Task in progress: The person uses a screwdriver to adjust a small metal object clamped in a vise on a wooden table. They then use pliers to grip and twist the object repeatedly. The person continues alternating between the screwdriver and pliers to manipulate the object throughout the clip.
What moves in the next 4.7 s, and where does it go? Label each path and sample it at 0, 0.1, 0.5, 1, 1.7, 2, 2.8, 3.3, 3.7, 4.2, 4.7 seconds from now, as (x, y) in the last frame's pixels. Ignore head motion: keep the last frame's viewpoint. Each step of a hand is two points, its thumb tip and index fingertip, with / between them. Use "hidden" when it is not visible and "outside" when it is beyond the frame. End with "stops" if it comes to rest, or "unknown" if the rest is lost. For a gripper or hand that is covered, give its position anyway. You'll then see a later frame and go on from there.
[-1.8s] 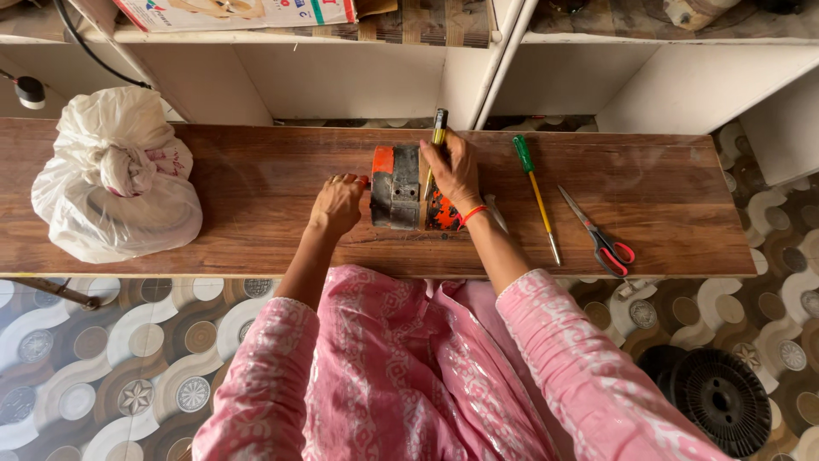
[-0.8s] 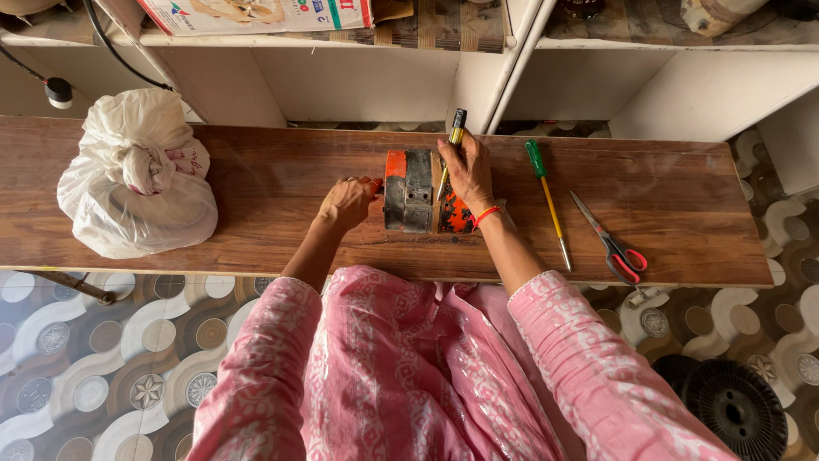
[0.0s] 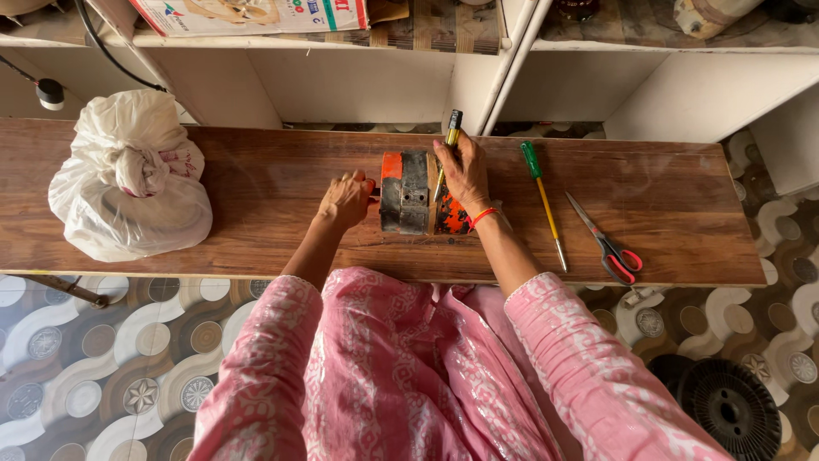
left hand: (365, 197)/(365, 187) (358, 199)/(361, 194) (366, 192)/(367, 177) (360, 197)/(361, 196) (361, 198)/(365, 193) (361, 191)/(358, 193) (363, 189)/(361, 188) (365, 199)/(365, 204) (363, 197)/(362, 179) (355, 195)/(357, 200) (366, 200)/(364, 178)

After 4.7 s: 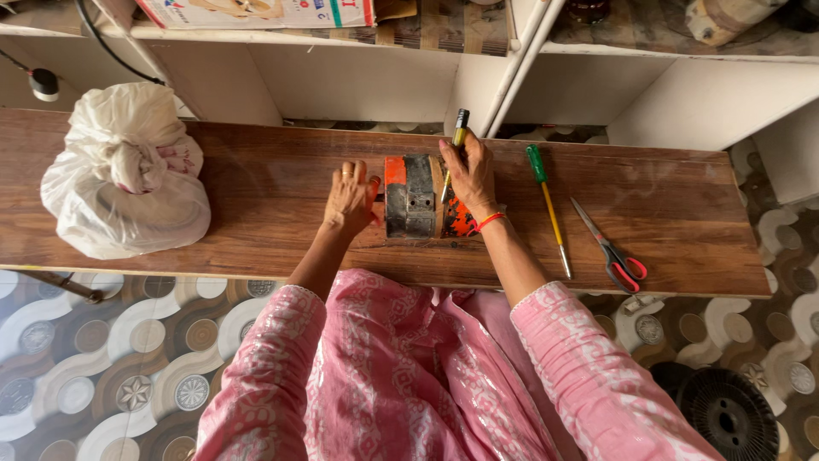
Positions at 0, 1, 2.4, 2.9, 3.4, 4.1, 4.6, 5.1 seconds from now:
yellow screwdriver with black cap: (457, 146) (454, 144) (447, 149) (426, 148) (428, 148) stops
pliers with white handles: hidden hidden (493, 238) (493, 238) (493, 238) (506, 230) (487, 132) (494, 106)
left hand: (368, 200)/(365, 178) (407, 148)/(391, 144) (420, 148)/(411, 144) (440, 177)/(429, 168) (439, 174)/(423, 170) (440, 167)/(429, 175) (443, 169)/(430, 164) (444, 171)/(429, 166)
right hand: (442, 141)/(451, 154) (444, 138)/(451, 148) (430, 156)/(441, 147) (409, 161)/(432, 153) (493, 132)/(496, 128) (498, 219)/(510, 224) (519, 158)/(503, 117) (516, 121)/(501, 87)

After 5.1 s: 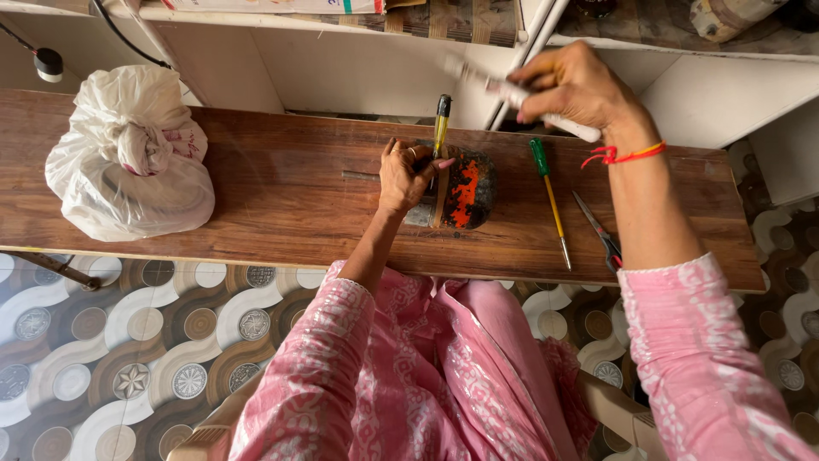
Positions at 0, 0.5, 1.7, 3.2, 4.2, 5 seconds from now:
yellow screwdriver with black cap: (440, 134) (440, 135) (421, 135) (427, 146) stops
pliers with white handles: (514, 95) (510, 92) (475, 146) (487, 125) (494, 109) (489, 133)
left hand: (454, 164)/(438, 159) (452, 164)/(435, 158) (434, 162)/(420, 167) stops
right hand: (529, 114)/(515, 80) (523, 123)/(507, 90) (480, 159)/(465, 143) (500, 151)/(485, 103) (504, 144)/(487, 95) (496, 165)/(482, 118)

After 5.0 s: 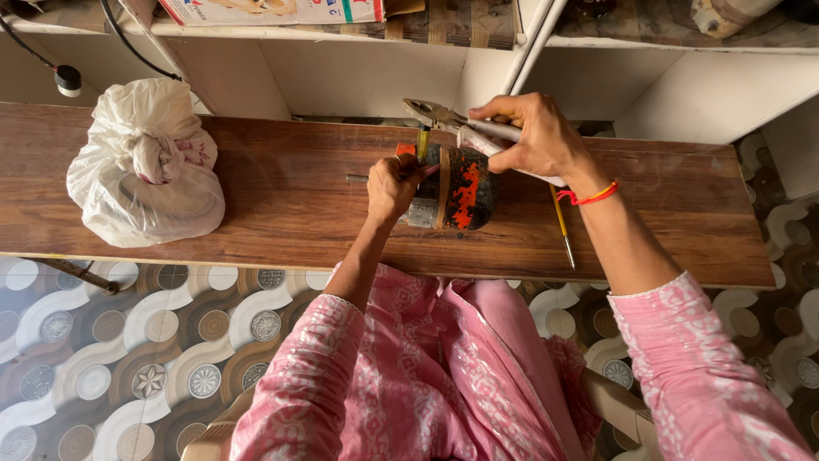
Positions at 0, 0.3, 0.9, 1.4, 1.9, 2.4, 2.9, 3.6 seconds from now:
pliers with white handles: (476, 133) (463, 154) (464, 154) (451, 159) (469, 130) (472, 109) (467, 113) (463, 130)
right hand: (490, 163)/(475, 118) (469, 170)/(456, 148) (471, 171)/(463, 149) (457, 177)/(457, 151) (489, 161)/(468, 106) (483, 150)/(470, 102) (482, 150)/(466, 109) (467, 159)/(462, 127)

